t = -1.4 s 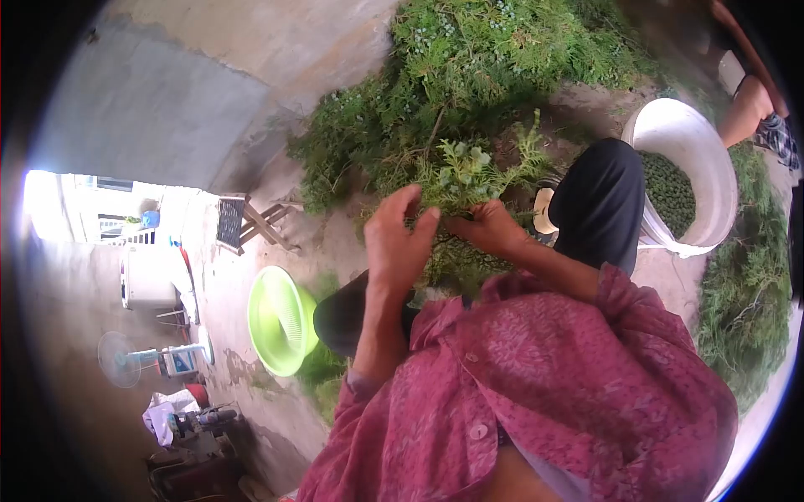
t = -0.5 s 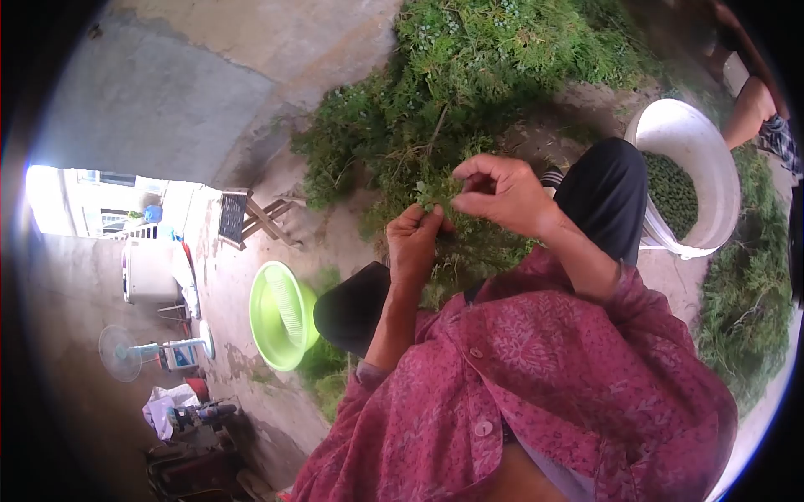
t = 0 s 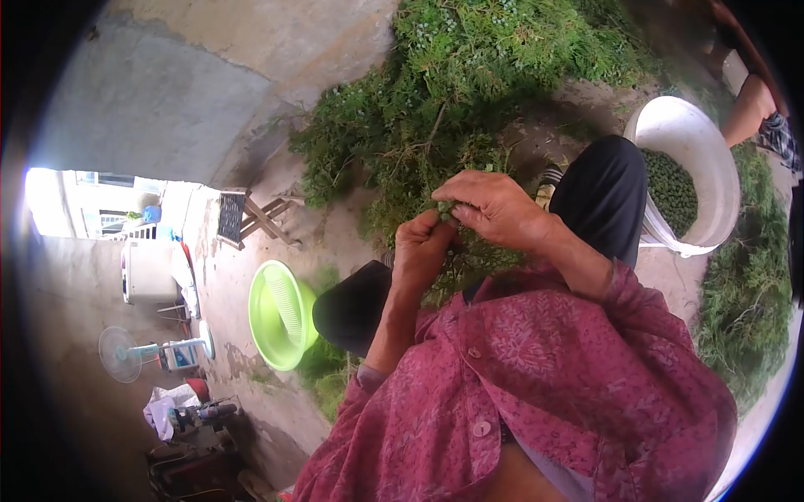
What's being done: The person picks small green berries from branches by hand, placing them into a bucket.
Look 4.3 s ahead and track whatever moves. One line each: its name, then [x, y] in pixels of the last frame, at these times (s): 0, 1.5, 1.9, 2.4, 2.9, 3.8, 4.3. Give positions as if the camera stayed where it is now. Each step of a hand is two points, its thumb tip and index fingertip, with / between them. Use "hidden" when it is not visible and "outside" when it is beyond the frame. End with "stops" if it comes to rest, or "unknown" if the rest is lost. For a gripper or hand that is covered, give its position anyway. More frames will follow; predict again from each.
leafy cypress branch with berries: [462, 238] [467, 240] [468, 235] [475, 239] [475, 244] [481, 224] [472, 237]
left hand: [453, 221]/[458, 223] [444, 225]/[445, 222] [448, 236]/[450, 238] [462, 236]/[464, 240] [466, 236]/[469, 240] [437, 213]/[442, 209] [448, 239]/[449, 235]
right hand: [457, 211]/[439, 191] [465, 214]/[455, 208] [477, 201]/[474, 202] [465, 214]/[462, 218] [457, 233]/[466, 221] [616, 146]/[617, 138] [477, 212]/[473, 207]

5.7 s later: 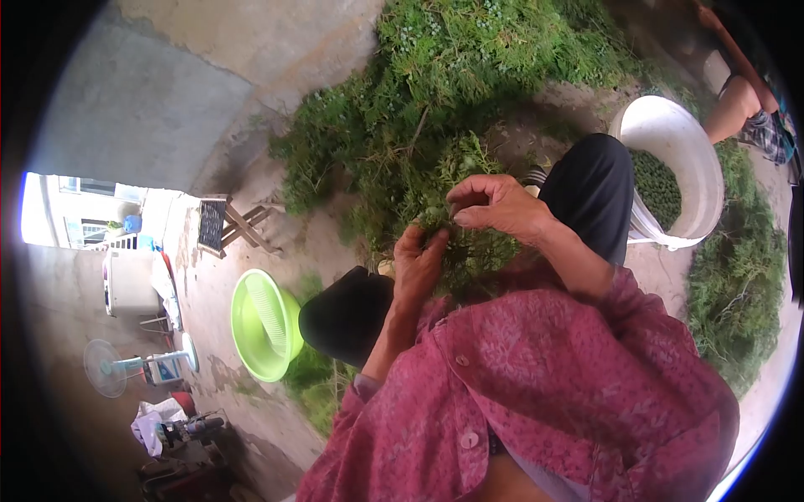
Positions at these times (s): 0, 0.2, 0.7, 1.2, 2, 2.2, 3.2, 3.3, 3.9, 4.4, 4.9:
leafy cypress branch with berries: [459, 226] [458, 228] [460, 235] [459, 236] [456, 229] [465, 234] [457, 258] [456, 261] [461, 258] [463, 259] [458, 241]
left hand: [443, 231]/[443, 219] [443, 232]/[445, 221] [436, 232]/[444, 227] [440, 234]/[447, 230] [451, 234]/[456, 229] [450, 239]/[455, 236] [453, 260]/[457, 262] [449, 266]/[455, 267] [452, 251]/[456, 256] [452, 255]/[462, 255] [454, 258]/[461, 258]
right hand: [460, 215]/[452, 201] [458, 209]/[448, 195] [450, 202]/[440, 191] [454, 214]/[453, 208] [463, 214]/[458, 212] [486, 187]/[480, 182] [474, 241]/[463, 243] [473, 241]/[460, 249] [464, 230]/[464, 228] [458, 236]/[457, 235] [478, 219]/[474, 217]

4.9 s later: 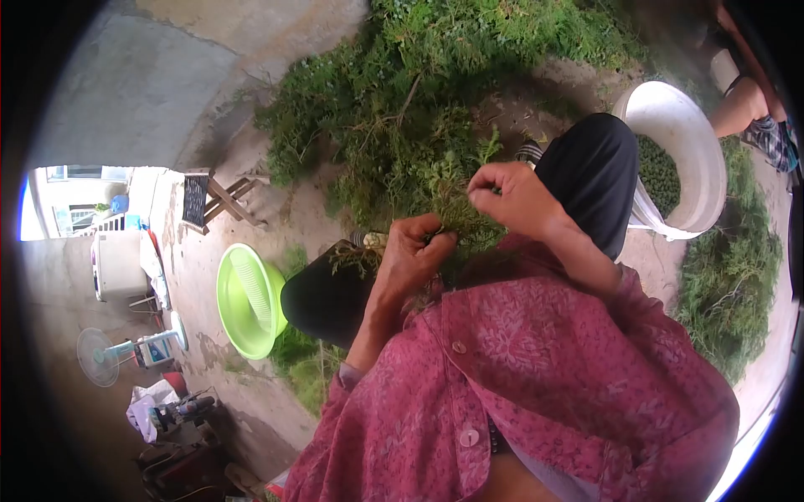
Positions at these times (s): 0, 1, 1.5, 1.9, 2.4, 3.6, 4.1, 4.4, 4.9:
leafy cypress branch with berries: [450, 220] [444, 222] [460, 233] [453, 225] [450, 231] [457, 209] [446, 225] [439, 229] [431, 232]
left hand: [445, 238]/[453, 239] [466, 247]/[462, 243] [462, 237]/[458, 227] [450, 225]/[444, 212] [445, 225]/[442, 212] [434, 203]/[439, 205] [431, 214]/[436, 214] [420, 209]/[423, 212] [405, 212]/[404, 217]
right hand: [473, 197]/[469, 194] [460, 215]/[450, 196] [462, 217]/[459, 206] [486, 168]/[480, 169] [453, 211]/[452, 203] [590, 140]/[594, 128] [456, 222]/[444, 189] [451, 216]/[441, 200] [469, 196]/[459, 195]

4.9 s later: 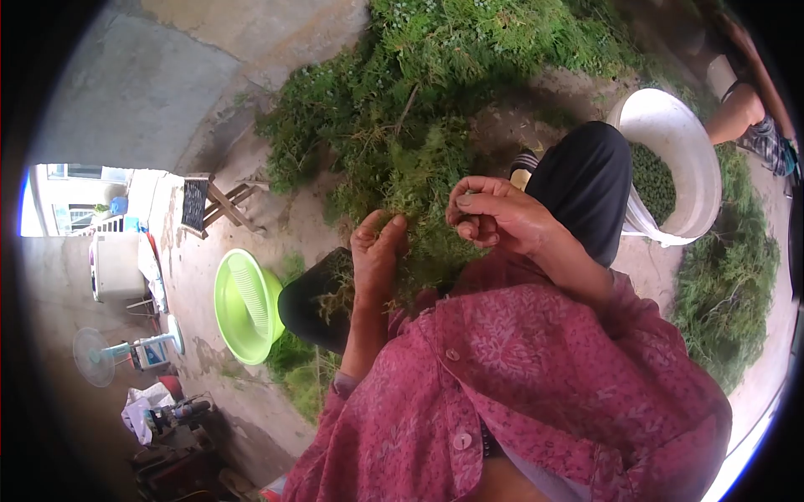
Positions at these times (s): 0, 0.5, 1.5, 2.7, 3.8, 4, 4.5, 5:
leafy cypress branch with berries: [425, 238] [431, 236] [438, 241] [373, 185] [407, 147] [414, 145] [395, 146] [278, 171]
left hand: [399, 219]/[399, 224] [428, 225]/[430, 224] [433, 239]/[436, 242] [241, 187]/[256, 193] [261, 153]/[270, 147] [283, 155]/[298, 149] [269, 148]/[283, 152] [153, 174]/[165, 186]
right hand: [461, 203]/[452, 202] [442, 228]/[441, 223] [453, 224]/[444, 223] [644, 127]/[639, 125] [486, 124]/[473, 119] [493, 121]/[484, 118] [491, 117]/[477, 122] [484, 130]/[481, 133]

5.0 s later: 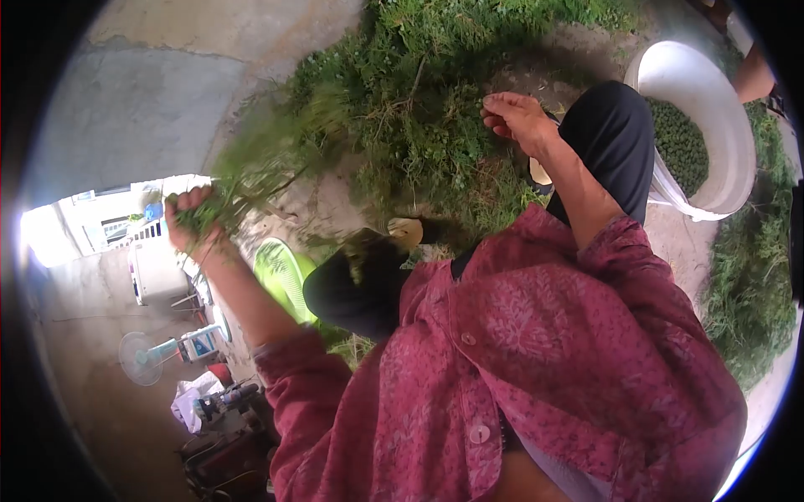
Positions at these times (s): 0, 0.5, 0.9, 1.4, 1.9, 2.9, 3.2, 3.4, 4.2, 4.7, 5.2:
leafy cypress branch with berries: [276, 176] [270, 338] [362, 367] hidden hidden hidden hidden hidden hidden hidden hidden
cypress sprig with berry cluster: hidden hidden hidden hidden hidden [427, 174] [385, 177] [354, 153] [380, 58] [375, 64] [350, 78]
left hand: [164, 201]/[176, 210] [220, 346]/[224, 347] [331, 375]/[326, 379] [302, 214]/[293, 205] [337, 166]/[334, 163] [325, 161]/[321, 155] [357, 150]/[360, 130] [353, 131]/[355, 104] [381, 53]/[387, 49] [367, 57]/[377, 57] [331, 76]/[343, 76]
right hand: [485, 101]/[484, 104] [486, 101]/[483, 102] [489, 104]/[487, 108] [485, 138]/[488, 144] [446, 181]/[451, 180] [433, 163]/[440, 169] [390, 129]/[395, 139] [340, 95]/[347, 106] [386, 18]/[391, 18] [385, 42]/[379, 33] [358, 42]/[359, 44]

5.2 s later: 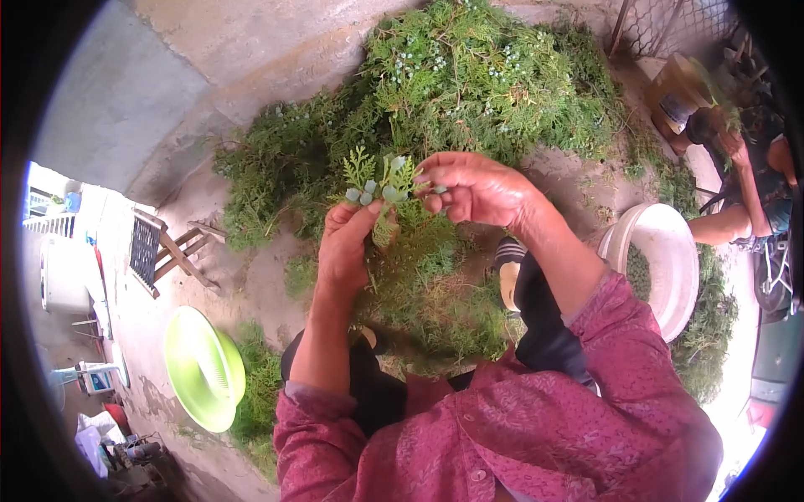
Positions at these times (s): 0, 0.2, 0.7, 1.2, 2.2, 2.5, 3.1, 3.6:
cypress sprig with berry cluster: [396, 216] [398, 215] [412, 220] [423, 228] [409, 233] [412, 235] [408, 234] [416, 248]
left hand: [370, 201]/[385, 208] [375, 198]/[390, 205] [402, 212]/[409, 214] [410, 228]/[408, 241] [395, 216]/[399, 222] [402, 220]/[406, 226] [398, 220]/[398, 231] [406, 230]/[398, 236]
right hand: [432, 177]/[424, 175] [421, 195]/[412, 182] [419, 206]/[411, 197] [435, 182]/[422, 184] [411, 211]/[419, 205] [414, 209]/[419, 208] [407, 198]/[405, 204] [399, 226]/[411, 222]

